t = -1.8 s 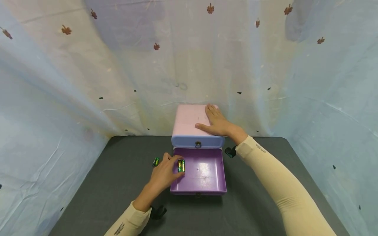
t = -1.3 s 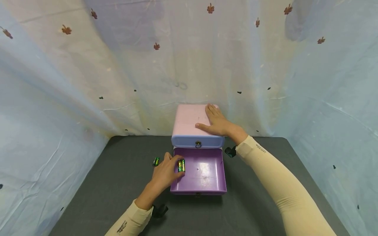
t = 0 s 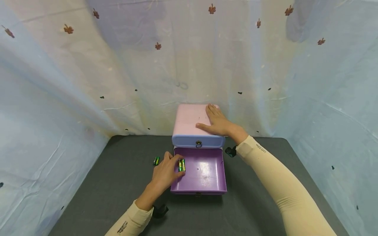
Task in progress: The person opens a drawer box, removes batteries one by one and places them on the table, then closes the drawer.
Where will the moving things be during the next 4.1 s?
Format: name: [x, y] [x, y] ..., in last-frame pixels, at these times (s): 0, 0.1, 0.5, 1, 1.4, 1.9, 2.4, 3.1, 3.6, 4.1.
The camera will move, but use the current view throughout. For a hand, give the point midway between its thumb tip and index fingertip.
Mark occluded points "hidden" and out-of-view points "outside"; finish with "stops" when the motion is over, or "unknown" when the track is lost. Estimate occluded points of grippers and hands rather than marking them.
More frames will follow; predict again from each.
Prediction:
green and yellow battery: [183, 165] [183, 164] [182, 163] [174, 161] [165, 160] [158, 164] [155, 169] [154, 172] stops
left hand: [182, 167] [182, 167] [180, 165] [173, 163] [165, 163] [157, 166] [153, 171] [151, 174] stops

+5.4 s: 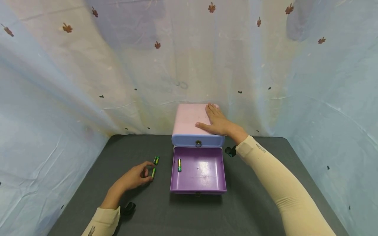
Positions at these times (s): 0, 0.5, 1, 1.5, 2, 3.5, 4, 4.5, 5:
left hand: [151, 173] [153, 170] [160, 166] [169, 165] [176, 166] stops

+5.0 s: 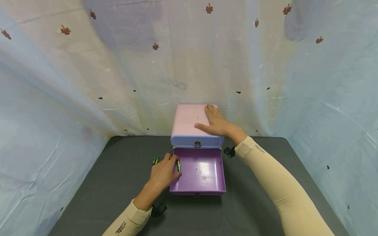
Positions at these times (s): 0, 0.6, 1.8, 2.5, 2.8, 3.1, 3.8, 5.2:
green and yellow battery: [178, 166] [178, 165] [168, 164] [155, 167] [153, 169] [151, 170] [149, 173] [150, 173]
left hand: [177, 168] [177, 167] [166, 165] [154, 169] [151, 170] [149, 172] [147, 174] [149, 175]

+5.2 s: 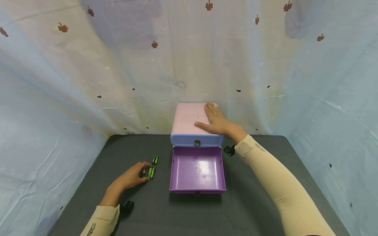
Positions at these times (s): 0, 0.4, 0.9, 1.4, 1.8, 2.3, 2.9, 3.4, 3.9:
left hand: [148, 174] [148, 174] [148, 171] [154, 169] [161, 171] [169, 175] [182, 188] [193, 200] [199, 209]

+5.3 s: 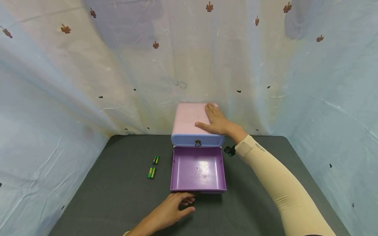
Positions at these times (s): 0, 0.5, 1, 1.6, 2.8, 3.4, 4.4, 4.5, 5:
left hand: [193, 205] [195, 205] [196, 202] [197, 202] [197, 200] [196, 196] [195, 187] [195, 187] [195, 183]

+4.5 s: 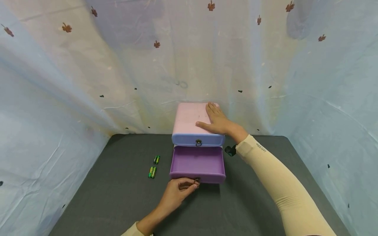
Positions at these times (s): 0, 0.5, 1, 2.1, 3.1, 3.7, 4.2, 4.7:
purple plastic drawer with ring pull: [198, 163] [198, 163] [197, 160] [198, 156] [198, 153] stops
left hand: [196, 187] [196, 183] [195, 179] [196, 170] [196, 163] [196, 160] stops

